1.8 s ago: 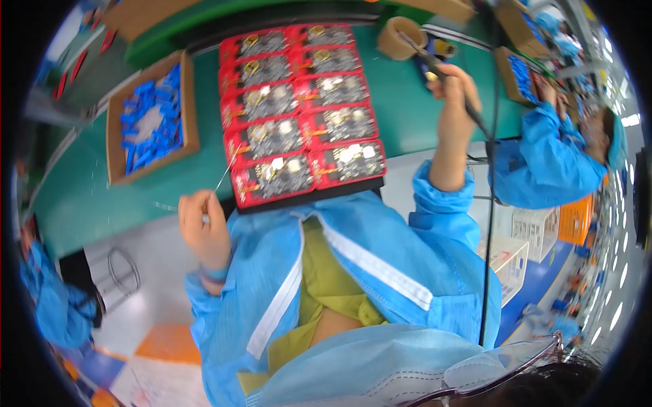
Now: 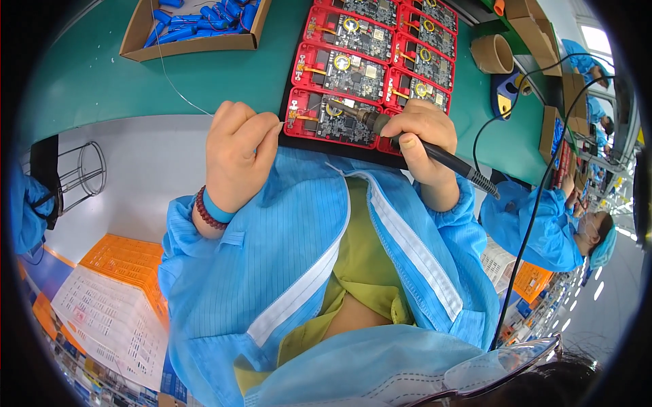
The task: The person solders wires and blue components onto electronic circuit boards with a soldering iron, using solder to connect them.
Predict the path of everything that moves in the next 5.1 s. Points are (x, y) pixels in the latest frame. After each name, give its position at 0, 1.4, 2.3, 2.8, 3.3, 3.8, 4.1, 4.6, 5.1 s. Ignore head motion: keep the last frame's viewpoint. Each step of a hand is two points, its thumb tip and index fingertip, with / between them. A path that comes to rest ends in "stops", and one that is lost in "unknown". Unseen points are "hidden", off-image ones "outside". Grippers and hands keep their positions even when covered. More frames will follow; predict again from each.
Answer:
black soldering iron: (407, 136) (410, 83) (442, 51) (422, 39) (416, 39) (420, 39) (451, 18) (428, 8) (418, 6)
thin silver solder wire: hidden (219, 68) (235, 46) (236, 40) (235, 45) (243, 40) outside outside outside
right hand: (395, 138)/(391, 132) (402, 84)/(395, 81) (452, 60)/(440, 55) (415, 36)/(408, 35) (409, 37)/(403, 35) (413, 38)/(406, 37) (456, 15)/(440, 14) (421, 1)/(412, 2) outside/(404, 2)

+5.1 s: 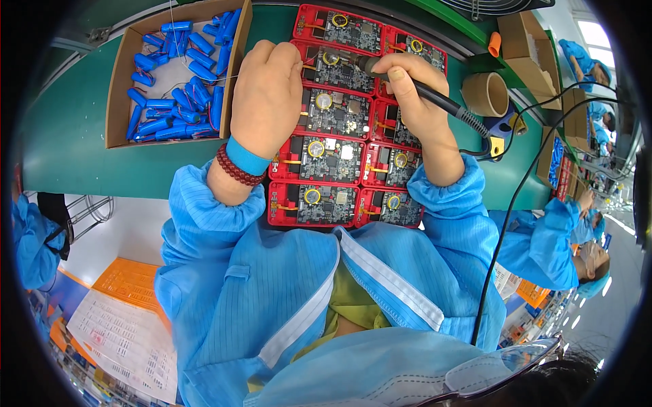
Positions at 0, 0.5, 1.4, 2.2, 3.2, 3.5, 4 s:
black soldering iron: (395, 74) (396, 75) (410, 71) (409, 42) (407, 43) (420, 50) (432, 98)
thin silver solder wire: (221, 78) (222, 76) (223, 69) (233, 38) (234, 35) (235, 36) (284, 71)
left hand: (293, 62)/(294, 61) (297, 62)/(296, 59) (301, 53)/(298, 51) (309, 17)/(306, 21) (311, 17)/(308, 18) (311, 16)/(309, 16) (383, 95)/(385, 88)
right hand: (386, 69)/(380, 69) (389, 70)/(381, 68) (405, 62)/(393, 59) (391, 27)/(381, 27) (387, 28)/(378, 26) (399, 32)/(388, 30) (397, 89)/(402, 72)

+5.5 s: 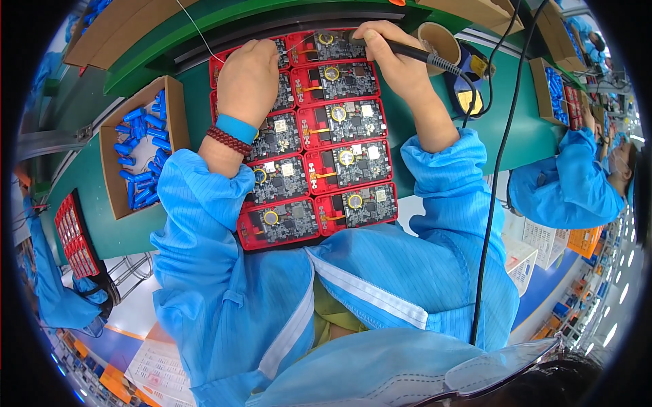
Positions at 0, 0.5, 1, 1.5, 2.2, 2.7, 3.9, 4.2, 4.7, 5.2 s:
black soldering iron: (389, 46) (387, 48) (388, 48) (398, 85) (391, 85) (391, 88) (403, 134) (398, 134) (400, 136) (420, 188)
thin silver solder wire: (211, 51) (215, 50) (218, 49) (208, 78) (217, 74) (221, 71) (227, 91) (229, 96) (234, 91) (226, 130)
left hand: (275, 54)/(271, 54) (277, 52)/(273, 51) (279, 51)/(276, 52) (277, 88)/(274, 86) (281, 86)/(280, 83) (286, 86)/(282, 87) unknown
right hand: (366, 37)/(359, 36) (364, 40)/(357, 38) (364, 40)/(357, 40) (387, 76)/(378, 76) (377, 79)/(370, 78) (377, 82)/(370, 80) (392, 131)/(382, 125) (382, 133)/(379, 129) (387, 137)/(380, 128) (408, 197)/(404, 179)

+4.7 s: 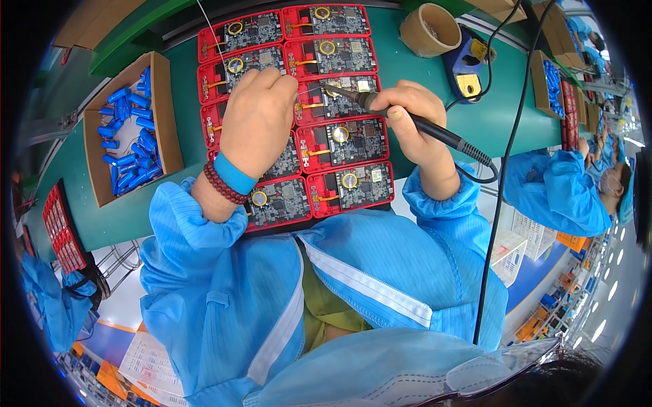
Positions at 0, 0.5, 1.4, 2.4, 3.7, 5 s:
black soldering iron: (399, 112) (421, 166) (406, 167) (425, 214) (414, 177) (412, 219)
thin silver solder wire: (223, 63) (212, 102) (226, 91) (219, 148) (226, 111) (230, 143)
left hand: (290, 95)/(291, 93) (284, 140)/(289, 133) (293, 142)/(295, 138) (298, 188)/(301, 185) (299, 150)/(300, 149) (314, 186)/(313, 184)
right hand: (386, 111)/(378, 103) (409, 174)/(404, 156) (386, 165)/(385, 157) (420, 228)/(411, 204) (398, 175)/(394, 165) (400, 226)/(395, 209)

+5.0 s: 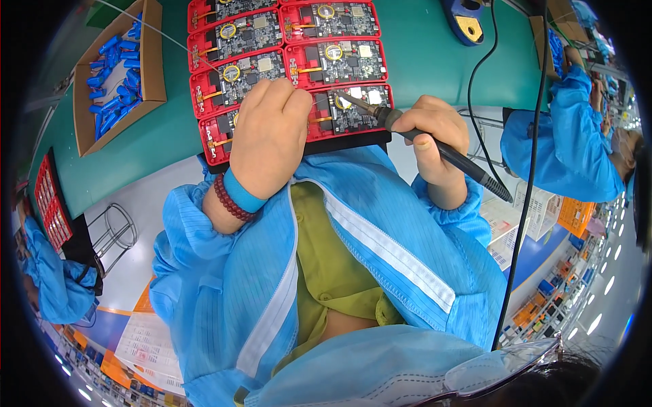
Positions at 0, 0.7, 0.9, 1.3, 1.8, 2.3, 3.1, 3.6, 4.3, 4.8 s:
black soldering iron: (420, 135) (441, 112) (436, 78) (441, 58) (426, 53) (315, 51) (344, 83) (335, 88) (337, 93) hidden
thin silver solder wire: (216, 69) (175, 56) (130, 52) (167, 37) stops
blue cylindrical battery with leads: hidden hidden hidden hidden (94, 80) (221, 87) (271, 153) (270, 110) hidden hidden
left hand: (305, 108)/(304, 103) (258, 79)/(256, 71) (193, 48)/(186, 27) (90, 78)/(93, 69) (99, 75)/(92, 67) (223, 84)/(223, 73) (283, 108)/(289, 109) (296, 99)/(296, 97) (297, 101)/(300, 94) (236, 85)/(236, 87)
right hand: (406, 140)/(399, 128) (455, 123)/(424, 99) (467, 109)/(432, 70) (463, 72)/(437, 48) (443, 61)/(416, 39) (285, 93)/(283, 47) (315, 104)/(311, 79) (323, 93)/(306, 78) (328, 107)/(313, 84) unknown

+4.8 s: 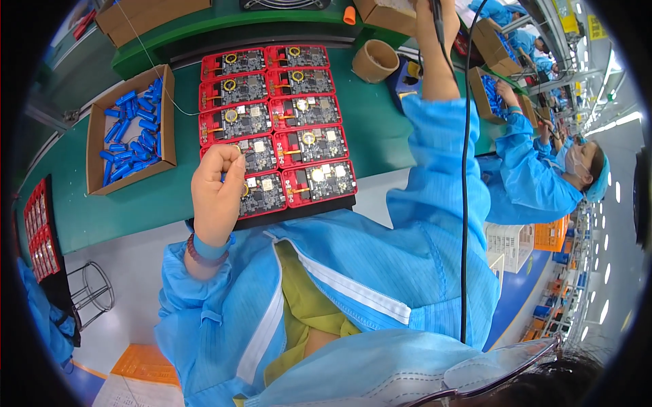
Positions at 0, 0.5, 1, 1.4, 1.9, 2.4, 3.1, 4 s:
black soldering iron: (437, 14) (386, 66) (300, 188) (294, 185) (294, 181) (290, 182) (341, 138) (397, 132)
left hand: (240, 161)/(240, 162) (216, 181)/(215, 182) (222, 192)/(219, 193) (222, 190)/(220, 190) (223, 192)/(220, 191) (221, 192)/(219, 192) (221, 191)/(219, 191) (223, 166)/(229, 156)
right hand: outside (396, 64)/(382, 58) (292, 199)/(289, 194) (289, 191)/(286, 187) (292, 184)/(285, 184) (286, 186)/(282, 183) (359, 149)/(341, 132) (406, 141)/(393, 125)

